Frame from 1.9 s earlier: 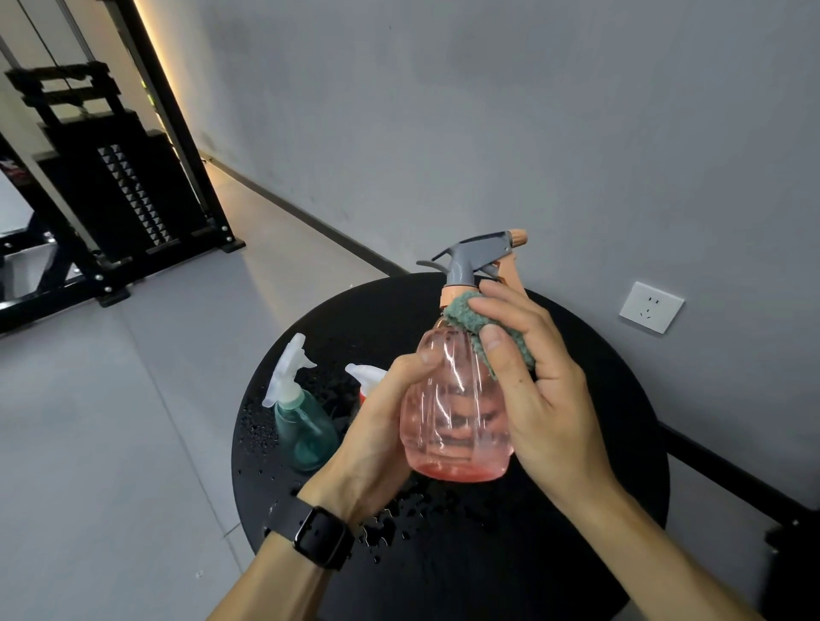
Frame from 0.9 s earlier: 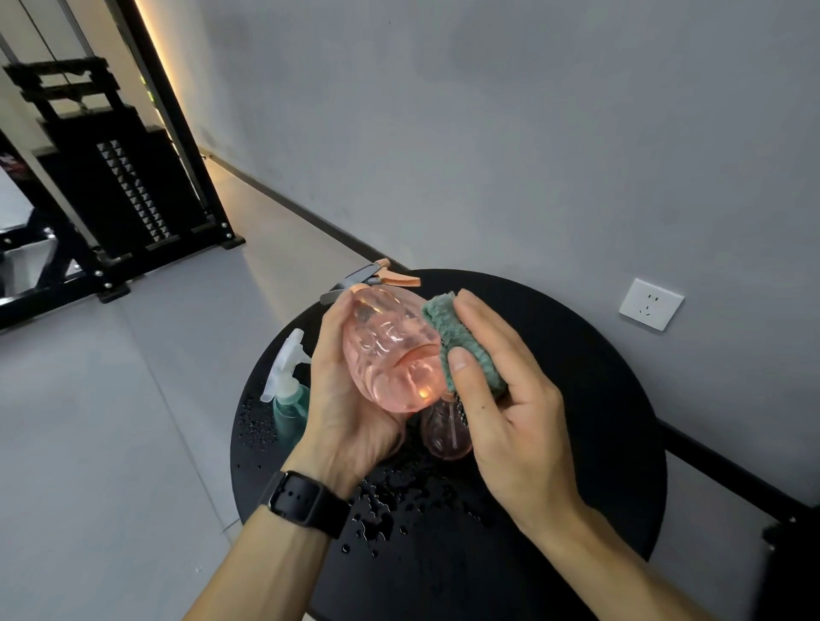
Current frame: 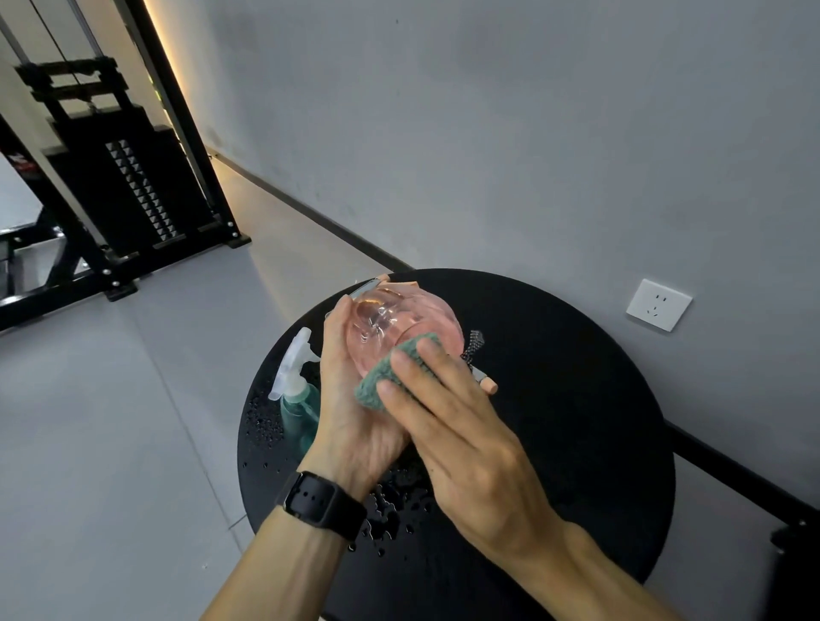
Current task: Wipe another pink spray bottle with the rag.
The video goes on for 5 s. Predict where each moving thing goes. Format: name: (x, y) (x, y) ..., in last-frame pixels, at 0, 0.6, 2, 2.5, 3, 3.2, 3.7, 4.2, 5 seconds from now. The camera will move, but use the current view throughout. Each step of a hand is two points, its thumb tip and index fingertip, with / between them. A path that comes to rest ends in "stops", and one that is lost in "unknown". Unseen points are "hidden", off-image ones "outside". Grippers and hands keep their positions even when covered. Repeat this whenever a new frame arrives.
pink spray bottle with grey head: (400, 327) (386, 330) (446, 430) (437, 415) (456, 430) (447, 417) (449, 414) (444, 420) (433, 443)
green rag: (391, 371) (409, 337) (426, 318) (441, 329) (467, 299) (460, 316) (540, 300) (428, 342) (508, 322)
left hand: (356, 300)/(428, 319) (378, 301)/(456, 317) (465, 361)/(474, 370) (443, 348)/(455, 361) (468, 360)/(478, 362) (452, 345)/(462, 355) (475, 357)/(476, 350) (471, 386)/(473, 389) (463, 407)/(455, 419)
right hand: (412, 414)/(394, 366) (426, 372)/(411, 327) (450, 345)/(431, 305) (465, 355)/(449, 318) (497, 328)/(487, 289) (487, 342)/(472, 305) (555, 317)/(548, 282) (464, 364)/(424, 335) (534, 330)/(503, 300)

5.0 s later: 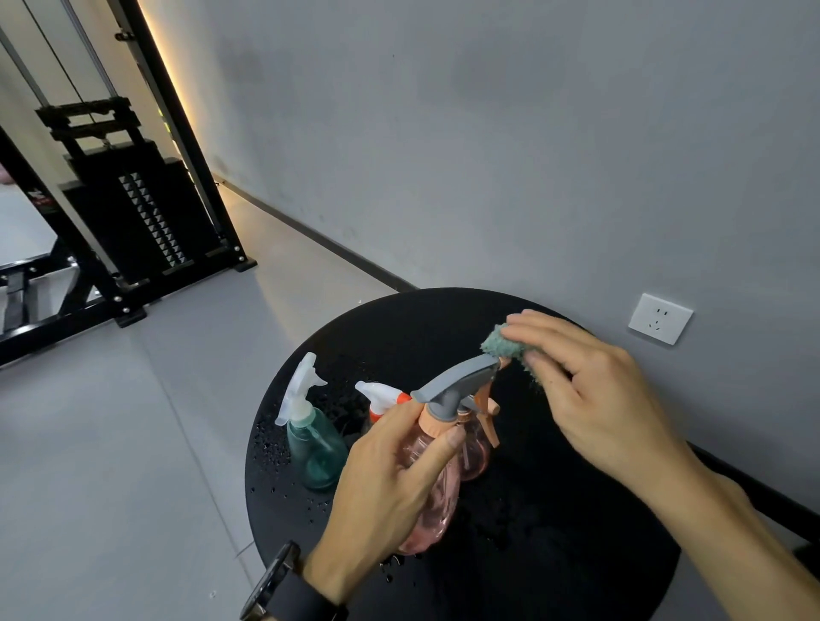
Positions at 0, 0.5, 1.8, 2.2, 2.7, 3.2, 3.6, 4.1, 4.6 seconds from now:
pink spray bottle with grey head: (436, 467) (434, 473) (448, 475) (457, 487) (449, 467) (445, 480) (441, 478) (445, 463) (448, 461)
green rag: (506, 346) (421, 371) (478, 346) (460, 362) (460, 361) (415, 359) (446, 363) (427, 397) (458, 468)
left hand: (464, 431)/(457, 444) (461, 423)/(448, 440) (446, 375)/(458, 375) (455, 375)/(472, 382) (433, 361)/(467, 372) (435, 391)/(459, 372) (425, 364)/(456, 367) (417, 356)/(456, 367) (435, 351)/(474, 390)
right hand: (531, 353)/(501, 324) (461, 395)/(421, 360) (478, 355)/(452, 307) (461, 371)/(445, 314) (481, 380)/(463, 335) (446, 379)/(417, 340) (472, 384)/(446, 344) (455, 414)/(422, 375) (489, 496)/(451, 459)

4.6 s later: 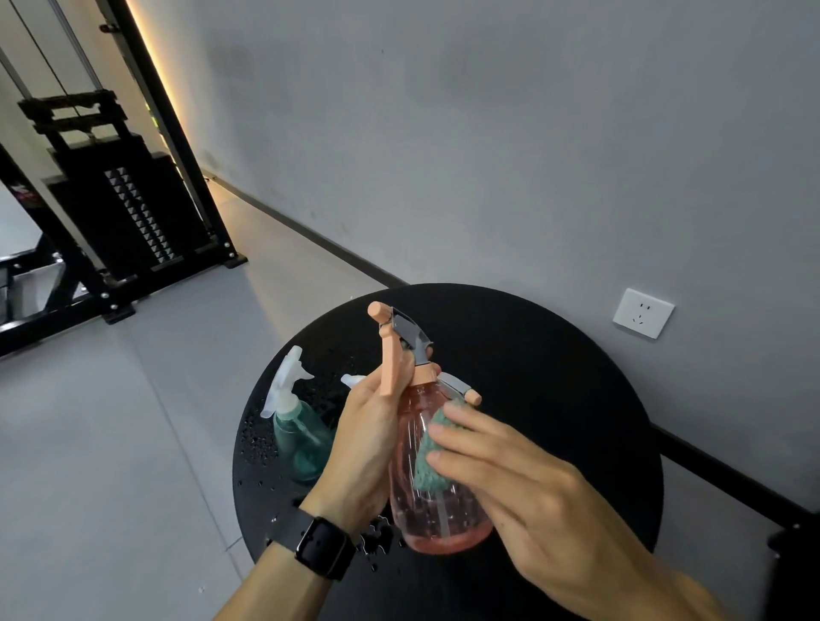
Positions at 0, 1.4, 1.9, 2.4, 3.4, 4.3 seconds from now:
pink spray bottle with grey head: (425, 448) (415, 419) (426, 415) (458, 426) (526, 436) (537, 425)
green rag: (436, 455) (442, 527) (498, 448) (573, 429) (657, 376) (609, 393)
left hand: (415, 341)/(452, 379) (397, 350)/(418, 361) (403, 343)/(426, 358) (471, 344)/(474, 324) (553, 400)/(555, 378) (569, 380)/(596, 378)
right hand: (465, 481)/(428, 446) (469, 554)/(432, 538) (520, 472)/(503, 441) (595, 450)/(578, 417) (684, 397)/(668, 360) (622, 408)/(616, 360)

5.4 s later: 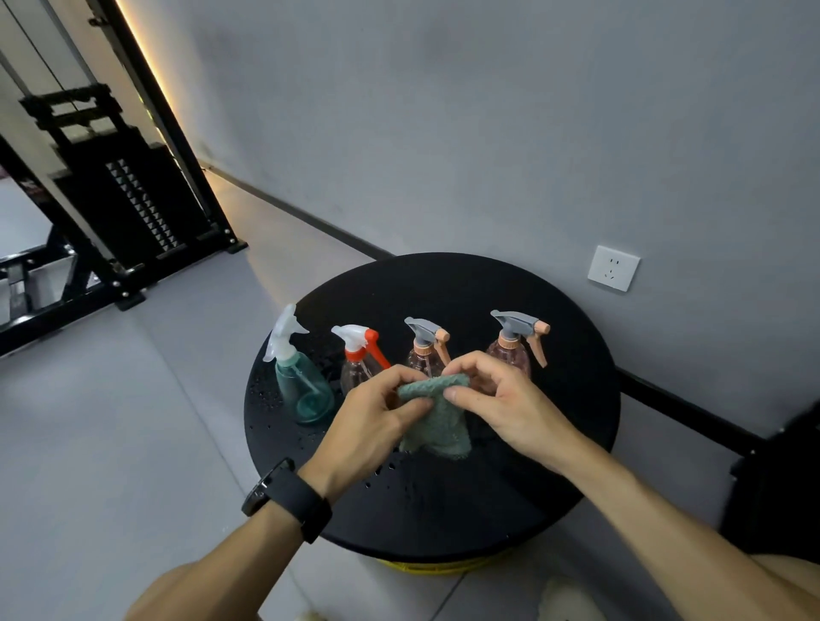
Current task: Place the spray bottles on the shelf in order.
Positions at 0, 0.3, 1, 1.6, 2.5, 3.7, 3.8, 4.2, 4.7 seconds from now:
pink spray bottle with grey head: (511, 350) (511, 350) (511, 350) (511, 350) (511, 350) (532, 362) (549, 360) (621, 365) (810, 431)
green rag: (436, 416) (429, 465) (423, 530) (419, 504) (423, 512) stops
left hand: (430, 398)/(434, 390) (421, 445)/(426, 438) (411, 490)/(415, 481) (404, 457)/(401, 439) (428, 455)/(430, 449) (445, 461)/(444, 455) (450, 455)/(450, 449) (504, 396)/(500, 385) (630, 395)/(617, 368)
right hand: (445, 392)/(440, 379) (437, 452)/(431, 439) (428, 490)/(427, 485) (419, 450)/(423, 446) (501, 368)/(531, 342) (533, 330)/(542, 347) (550, 326)/(560, 346) (626, 321)/(636, 338) (811, 362)/(813, 376)

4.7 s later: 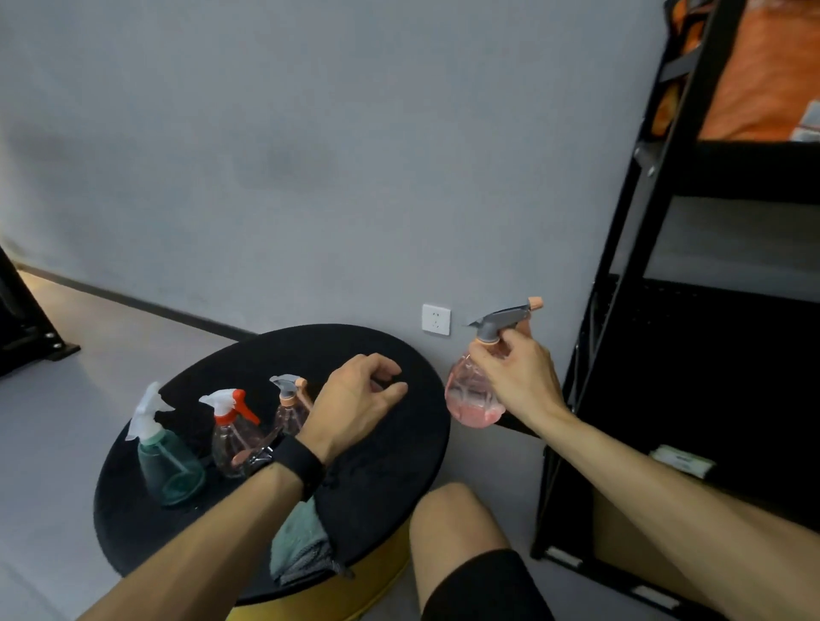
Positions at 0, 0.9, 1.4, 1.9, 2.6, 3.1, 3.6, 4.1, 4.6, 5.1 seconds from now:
pink spray bottle with grey head: (479, 375) (694, 399) (657, 371) (639, 377) (635, 380) (643, 378) stops
pink spray bottle with grey head: (292, 410) (292, 410) (292, 410) (292, 410) (292, 410) (292, 410) (292, 410) (292, 410) (287, 419) (308, 390)
left hand: (406, 381)/(400, 368) (572, 379)/(566, 366) (566, 383)/(563, 372) (551, 394)/(555, 384) (538, 368)/(534, 354) (371, 381)/(367, 363) (228, 405)/(225, 393) (227, 400)/(226, 391) (230, 404)/(225, 396) (243, 378)/(242, 365)
right hand: (474, 342)/(481, 350) (691, 369)/(688, 372) (654, 343)/(651, 341) (639, 348)/(637, 346) (645, 365)/(658, 357) (417, 377)/(423, 360) (290, 380)/(304, 362) (276, 390)/(299, 365) (281, 387)/(279, 389) (306, 354)/(304, 358)

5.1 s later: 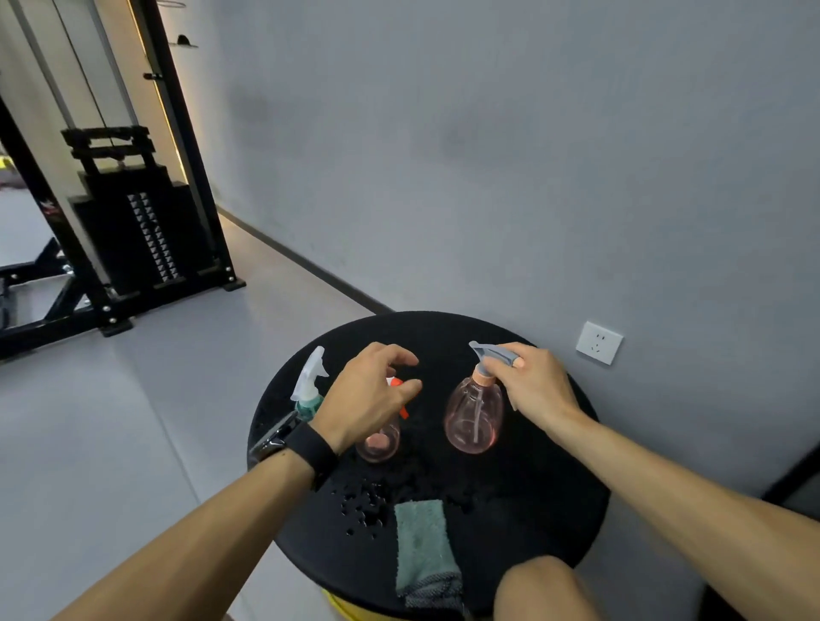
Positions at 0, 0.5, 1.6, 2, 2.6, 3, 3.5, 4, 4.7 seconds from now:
pink spray bottle with grey head: (475, 403) (672, 432) outside outside outside outside outside outside hidden
left hand: (420, 377)/(419, 360) (602, 385)/(594, 355) outside outside outside outside outside (540, 374)/(536, 348) (348, 405)/(346, 388)
right hand: (488, 366)/(484, 369) (712, 376)/(745, 399) outside outside outside outside outside (620, 366)/(617, 352) (376, 384)/(392, 358)

